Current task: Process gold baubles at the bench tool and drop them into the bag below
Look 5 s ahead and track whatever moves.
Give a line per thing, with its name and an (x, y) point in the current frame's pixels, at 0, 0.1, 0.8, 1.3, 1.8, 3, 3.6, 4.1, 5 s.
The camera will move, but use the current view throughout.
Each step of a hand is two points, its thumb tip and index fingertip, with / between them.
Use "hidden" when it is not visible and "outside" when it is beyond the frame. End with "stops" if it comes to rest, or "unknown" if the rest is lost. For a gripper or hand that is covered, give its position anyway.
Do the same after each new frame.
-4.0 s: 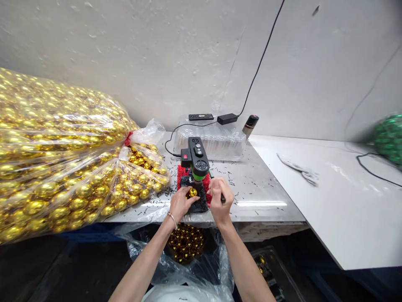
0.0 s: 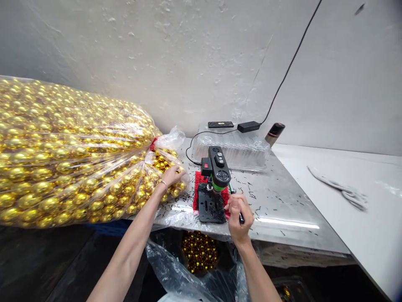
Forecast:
black drill press lever: (241, 216) (240, 216) (240, 218) (240, 219) (239, 219) (240, 221) (236, 223) (247, 210) (242, 217)
gold bauble: hidden hidden (201, 203) (208, 200) (211, 202) (213, 202) (213, 202) (210, 203) hidden
gold bauble: hidden hidden (194, 214) hidden hidden hidden hidden hidden (203, 201)
left hand: (186, 171)/(181, 173) (182, 167)/(179, 170) (203, 203)/(204, 197) (213, 202)/(209, 194) (213, 206)/(211, 196) (216, 206)/(214, 199) (215, 205)/(214, 201) (214, 210)/(211, 201) (209, 203)/(206, 200)
right hand: (234, 202)/(227, 210) (234, 203)/(227, 210) (234, 203)/(227, 212) (232, 204)/(227, 213) (232, 206)/(227, 213) (232, 207)/(228, 214) (232, 213)/(225, 218) (237, 197)/(233, 208) (235, 202)/(230, 213)

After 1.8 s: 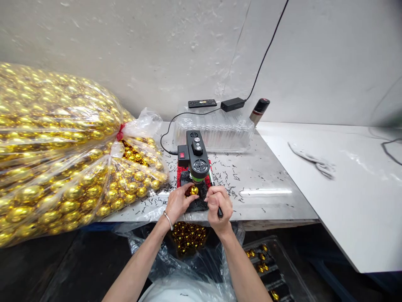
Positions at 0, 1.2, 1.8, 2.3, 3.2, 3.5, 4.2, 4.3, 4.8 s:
black drill press lever: (219, 211) (220, 212) (217, 213) (227, 202) (222, 209) (221, 209) (221, 210) (221, 211) (216, 214)
gold bauble: hidden hidden hidden hidden (184, 193) (184, 187) (195, 190) stops
left hand: (196, 195)/(194, 185) (199, 194)/(197, 187) (198, 194)/(197, 190) (197, 199)/(194, 190) (189, 195)/(188, 191) (188, 185)/(187, 184) (197, 192)/(196, 186) stops
right hand: (212, 198)/(206, 206) (212, 199)/(207, 207) (213, 204)/(206, 208) (216, 188)/(212, 201) (214, 194)/(209, 206) (213, 194)/(208, 204) (212, 196)/(208, 205) (212, 196)/(208, 205) (212, 204)/(205, 208)

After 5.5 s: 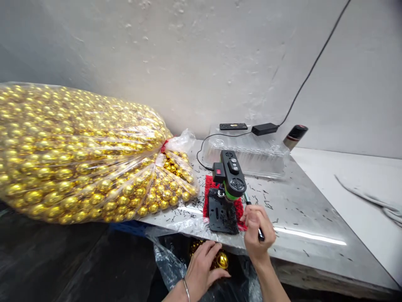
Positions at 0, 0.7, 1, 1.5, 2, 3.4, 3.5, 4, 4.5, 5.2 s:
black drill press lever: (260, 233) (258, 234) (257, 234) (256, 235) (257, 233) (250, 238) (249, 237) (263, 227) (261, 231) (259, 233)
gold bauble: hidden hidden hidden (177, 177) (194, 200) (224, 210) (224, 210) (221, 235) hidden hidden
gold bauble: hidden hidden hidden hidden (186, 211) hidden hidden hidden (213, 253) (219, 208)
left hand: (230, 274)/(224, 246) (193, 184)/(192, 182) (196, 180)/(194, 177) (184, 168)/(187, 167) (194, 197)/(193, 194) (227, 213)/(225, 208) (227, 213)/(225, 208) (226, 235)/(222, 233) (214, 244)/(219, 239) (222, 211)/(219, 202)
right hand: (250, 215)/(244, 223) (249, 216)/(242, 225) (249, 216)/(241, 225) (248, 216)/(241, 224) (249, 216)/(241, 225) (247, 226)/(238, 230) (244, 226)/(237, 230) (253, 208)/(247, 220) (252, 213)/(246, 224) (251, 216)/(244, 227)

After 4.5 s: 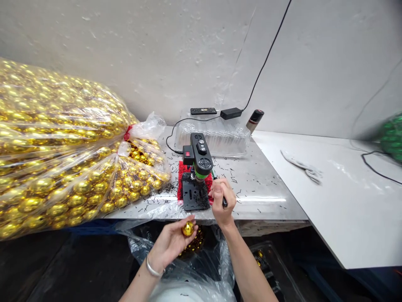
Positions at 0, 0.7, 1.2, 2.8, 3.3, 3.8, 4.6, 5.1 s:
gold bauble: (188, 229) (192, 190) (196, 191) hidden hidden hidden hidden hidden
gold bauble: hidden hidden hidden hidden hidden hidden (150, 170) (185, 183)
gold bauble: hidden hidden hidden hidden hidden hidden (145, 182) (179, 197)
left hand: (188, 222)/(193, 216) (195, 191)/(192, 184) (200, 194)/(198, 186) (157, 170)/(161, 170) unknown

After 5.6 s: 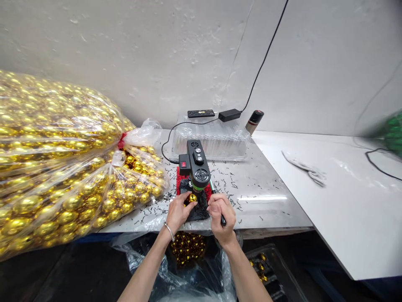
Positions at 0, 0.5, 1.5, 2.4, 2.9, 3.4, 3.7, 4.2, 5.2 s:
gold bauble: (193, 199) (195, 198) (194, 221) hidden hidden hidden hidden hidden hidden
gold bauble: hidden hidden hidden (184, 200) (191, 197) (196, 200) (196, 199) (195, 199) (195, 240)
left hand: (195, 201)/(193, 193) (199, 202)/(197, 196) (199, 222)/(196, 221) (187, 197)/(185, 193) (193, 199)/(189, 189) (198, 203)/(196, 194) (198, 203)/(196, 195) (198, 202)/(196, 195) (193, 244)/(198, 229)
right hand: (214, 204)/(208, 213) (213, 208)/(208, 216) (216, 196)/(210, 208) (215, 202)/(210, 214) (213, 203)/(209, 214) (214, 206)/(209, 214) (214, 209)/(209, 216) (213, 214)/(207, 217) (218, 198)/(210, 208)

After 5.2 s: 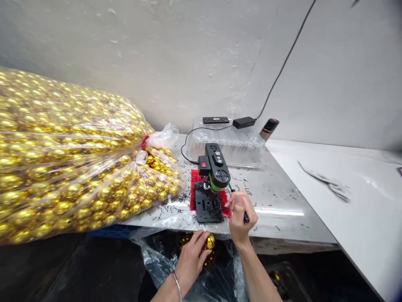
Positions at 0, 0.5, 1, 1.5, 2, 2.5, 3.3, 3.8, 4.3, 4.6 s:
black drill press lever: (245, 216) (242, 218) (241, 218) (241, 219) (240, 221) (239, 223) (246, 215) (242, 218) stops
gold bauble: hidden hidden hidden (181, 195) (205, 200) (209, 201) (207, 203) hidden hidden hidden
gold bauble: hidden hidden hidden (175, 205) hidden hidden hidden (201, 258) (201, 205) (201, 204)
left hand: (207, 246)/(212, 231) (176, 174)/(175, 175) unknown
right hand: (237, 199)/(229, 208) (234, 202)/(227, 211) (233, 203)/(227, 214) (233, 203)/(227, 214) (233, 205)/(227, 215) (232, 209)/(226, 217) (236, 200)/(231, 211) (235, 203)/(228, 214) stops

